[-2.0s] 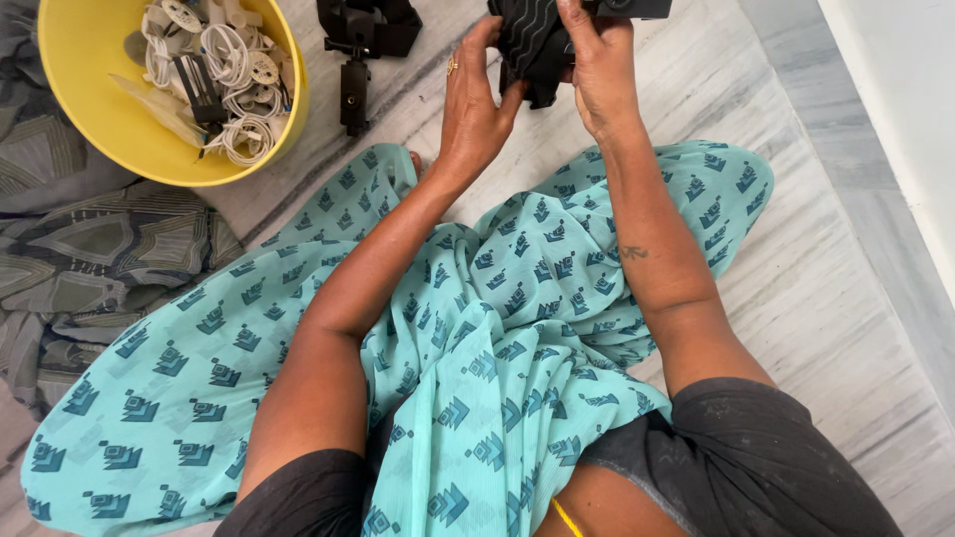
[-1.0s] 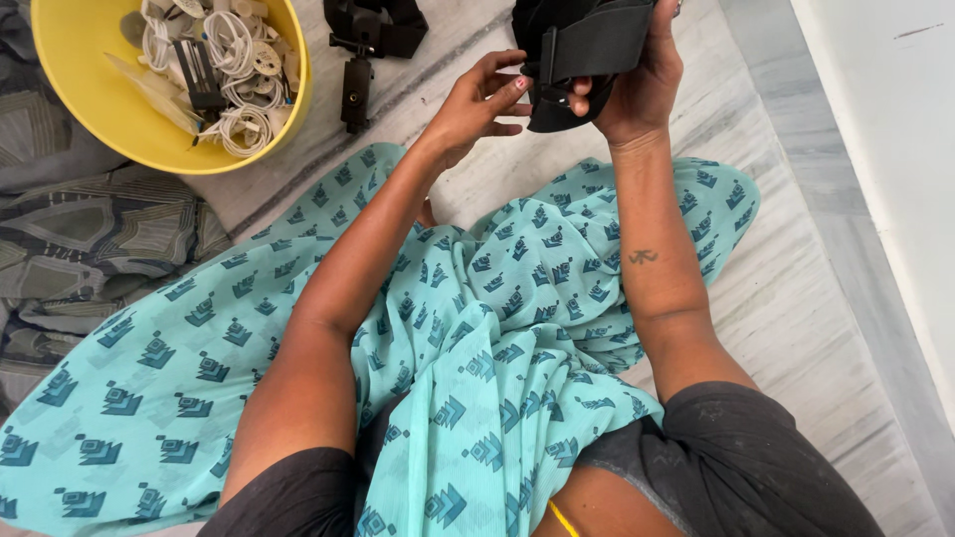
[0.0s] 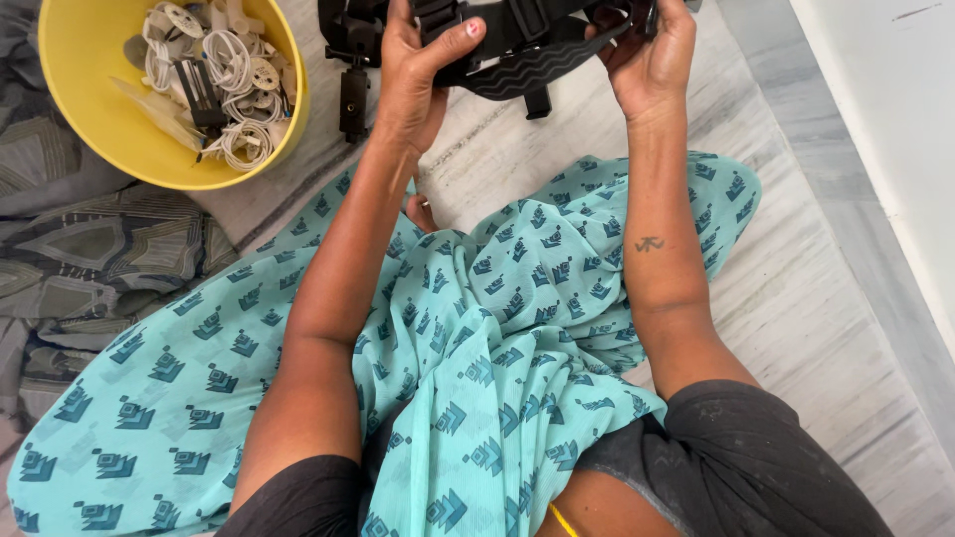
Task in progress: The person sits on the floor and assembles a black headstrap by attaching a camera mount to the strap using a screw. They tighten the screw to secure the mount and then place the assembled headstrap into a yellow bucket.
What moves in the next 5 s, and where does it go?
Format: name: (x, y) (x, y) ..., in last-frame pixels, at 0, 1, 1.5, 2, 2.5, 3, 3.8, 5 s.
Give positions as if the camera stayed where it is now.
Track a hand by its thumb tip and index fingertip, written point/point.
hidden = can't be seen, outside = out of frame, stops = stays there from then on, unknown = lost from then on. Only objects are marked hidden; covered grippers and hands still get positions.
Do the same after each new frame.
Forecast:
black headstrap with camera mount: (522, 33) (535, 114) hidden hidden hidden outside (478, 74) (478, 74)
black headstrap with camera mount: (351, 45) (351, 45) (351, 45) (351, 45) (351, 45) (351, 45) (351, 45) (427, 152)
left hand: (467, 37)/outside (453, 68)/(468, 22) unknown
right hand: outside (541, 47)/(486, 81) (463, 204)/(471, 199) (433, 238)/(440, 224) (540, 51)/(526, 67) (521, 54)/(538, 35) (523, 61)/(523, 51) (441, 103)/(439, 70)

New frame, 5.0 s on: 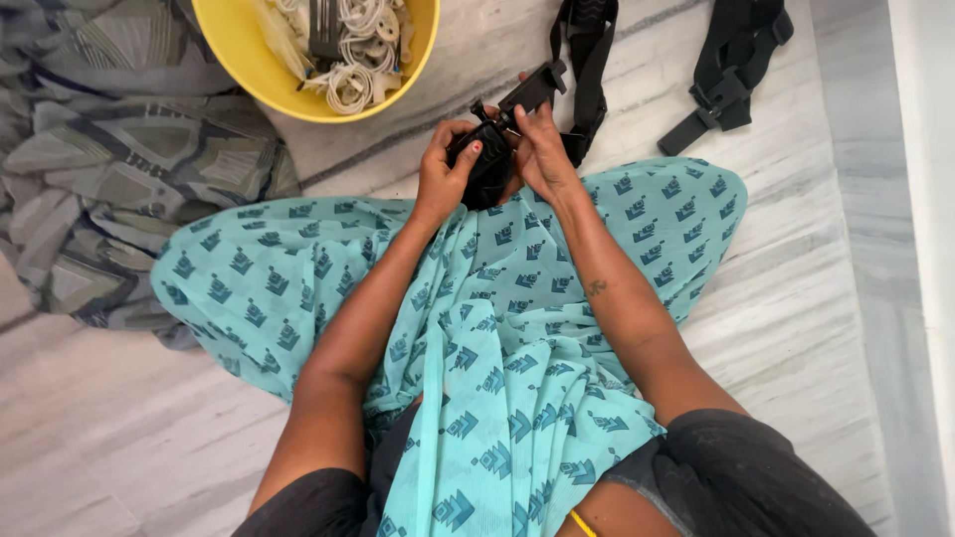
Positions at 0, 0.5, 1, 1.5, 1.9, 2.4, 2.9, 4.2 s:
black headstrap with camera mount: (492, 146) (492, 150) (487, 155) (491, 153) (499, 140) (473, 163) (468, 166) (493, 141)
left hand: (477, 141)/(473, 129) (463, 128)/(466, 120) (463, 127)/(460, 120) (466, 127)/(463, 116) (472, 128)/(473, 127) (444, 112)/(463, 94) (416, 112)/(446, 85) (475, 126)/(463, 132)
right hand: (523, 105)/(521, 75) (502, 139)/(517, 80) (488, 149)/(505, 97) (497, 141)/(516, 90) (511, 132)/(533, 77) (491, 181)/(471, 127) (475, 175)/(469, 133) (511, 123)/(502, 89)

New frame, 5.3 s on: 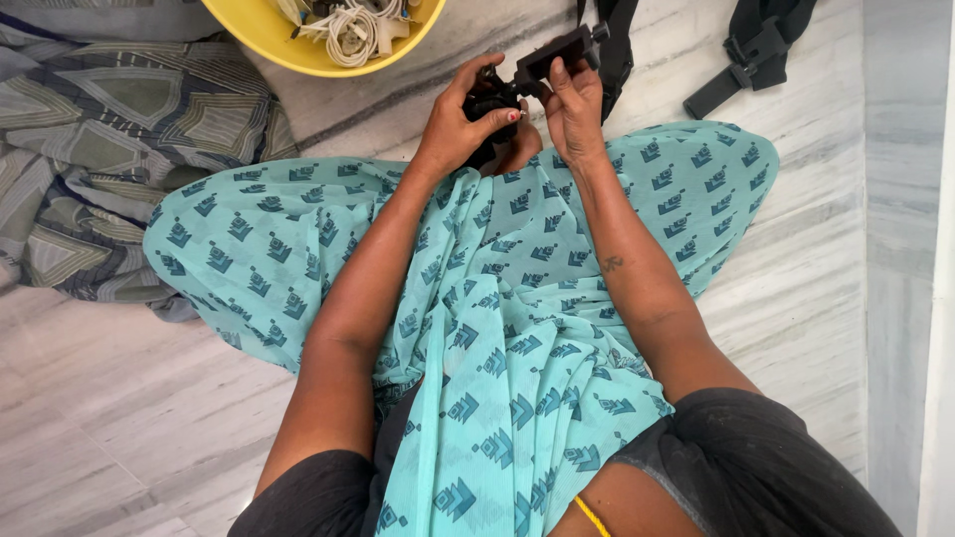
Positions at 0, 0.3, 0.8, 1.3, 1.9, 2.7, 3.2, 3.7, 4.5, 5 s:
black headstrap with camera mount: (504, 98) (506, 101) (505, 98) (517, 97) (514, 89) (534, 68) (536, 51) (559, 52) (603, 41) (590, 58)
left hand: (517, 117)/(500, 67) (519, 122)/(506, 90) (511, 110)/(501, 80) (508, 103)/(492, 79) (494, 93)/(485, 78) (480, 84)/(480, 53) (493, 108)/(483, 72) (523, 125)/(504, 116) (578, 44)/outside (550, 20)/outside
right hand: (559, 63)/(551, 44) (570, 58)/(549, 52) (517, 94)/(541, 37) (561, 65)/(566, 39) (533, 79)/(559, 29) (587, 49)/(577, 36) (589, 56)/(585, 35) (589, 68)/(599, 47) (583, 65)/(642, 18) (595, 44)/(600, 16)

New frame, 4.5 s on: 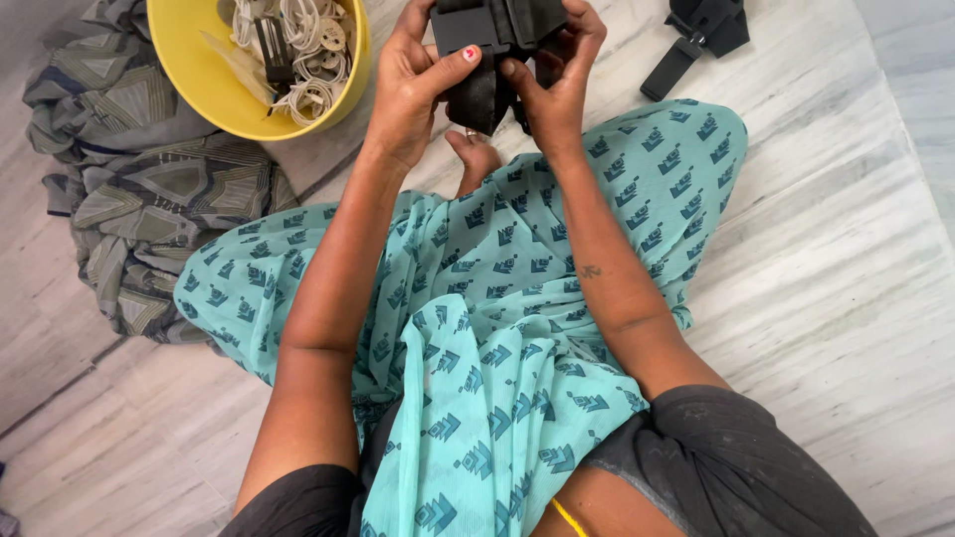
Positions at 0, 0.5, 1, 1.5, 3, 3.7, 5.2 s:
black headstrap with camera mount: (371, 89) (371, 89) (371, 89) (371, 89) (368, 11) (267, 3) (280, 3)
black headstrap with camera mount: (495, 42) (483, 62) (461, 109) (431, 8) outside stops
left hand: (473, 51)/outside (436, 37)/(421, 13) (447, 75)/(479, 11) (380, 6)/outside (410, 4)/outside (422, 50)/(398, 14) (420, 47)/(402, 32)
right hand: (500, 66)/(559, 2) (519, 39)/(512, 12) (494, 33)/(495, 20) outside (501, 29)/(516, 13) (448, 61)/(455, 21) (463, 40)/(456, 32)

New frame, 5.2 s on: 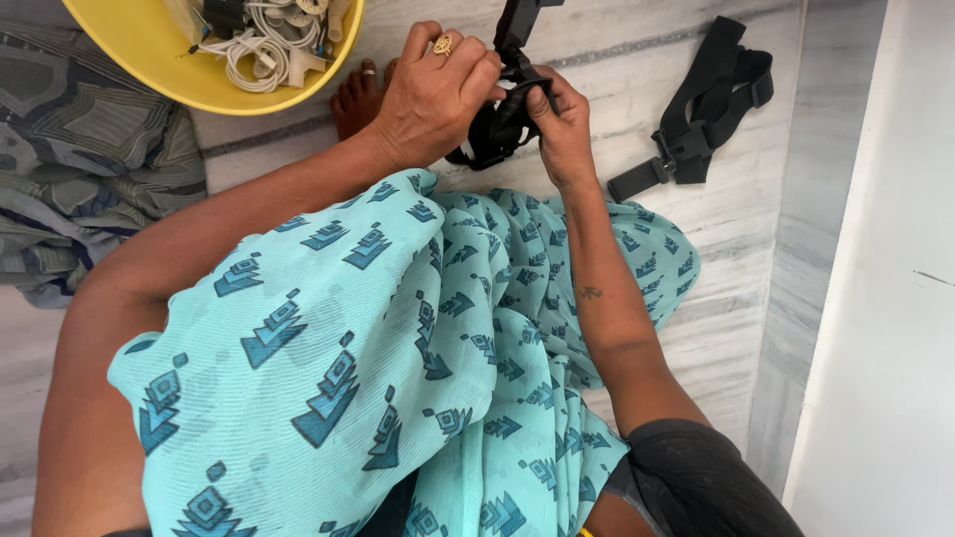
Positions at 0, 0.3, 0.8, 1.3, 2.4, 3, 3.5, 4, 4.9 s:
black headstrap with camera mount: (504, 101) (509, 104) (477, 109) (478, 104) (494, 100) (491, 97) (489, 100) (478, 103) (561, 34)
left hand: (498, 88)/(488, 67) (502, 89)/(492, 46) (511, 73)/(513, 7) (508, 63)/outside (497, 76)/(482, 57) (499, 85)/(489, 52) (499, 77)/(470, 84) (507, 67)/(496, 6) (511, 24)/outside
right hand: (531, 90)/(517, 70) (537, 89)/(518, 73) (500, 100)/(500, 70) (513, 92)/(510, 94) (538, 89)/(527, 101) (536, 91)/(526, 94) (525, 92)/(520, 94) (505, 104)/(505, 97) (490, 104)/(520, 58)

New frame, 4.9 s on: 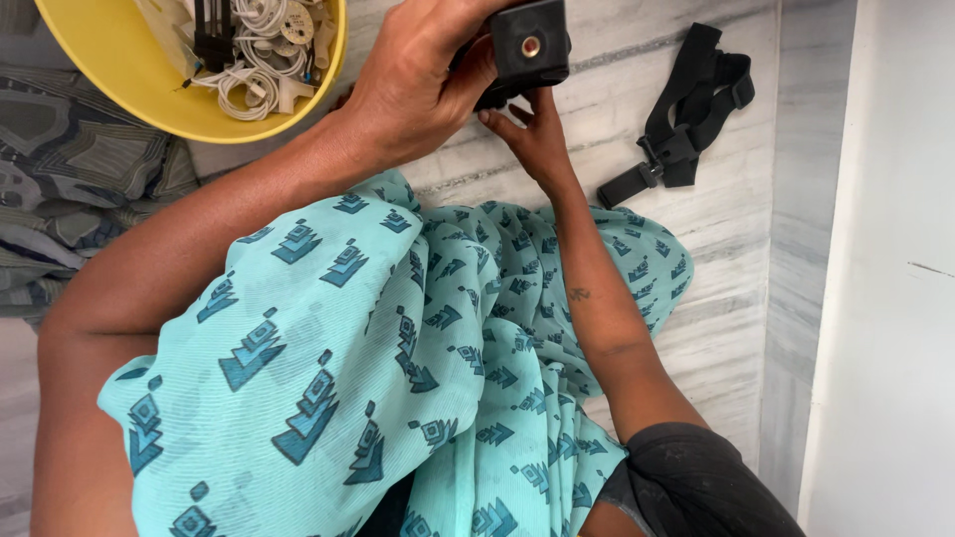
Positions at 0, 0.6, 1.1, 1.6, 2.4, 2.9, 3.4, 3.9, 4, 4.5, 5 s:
black headstrap with camera mount: (522, 63) (449, 83) (473, 61) stops
black headstrap with camera mount: (691, 112) (691, 112) (691, 112) (654, 109) (553, 91) (511, 106) (479, 107) (492, 81) (505, 80) (545, 73) (520, 92)
left hand: (495, 41)/(516, 7) outside (490, 103)/(493, 70) (435, 138)/(444, 111) (482, 161)/(490, 101) (495, 116)/(473, 81) (481, 82)/(477, 63) (495, 86)/(472, 62) (506, 114)/(481, 80) (499, 157)/(485, 151) (506, 165)/(488, 137)
right hand: (481, 116)/(508, 71) (473, 169)/(496, 205) (663, 80)/(673, 89) (593, 130)/(617, 114) (505, 133)/(509, 86) (488, 143)/(502, 119) (487, 152)/(496, 114) (549, 90)/(519, 119) (540, 93)/(502, 121) (542, 99)/(526, 119) (527, 118)/(516, 128)

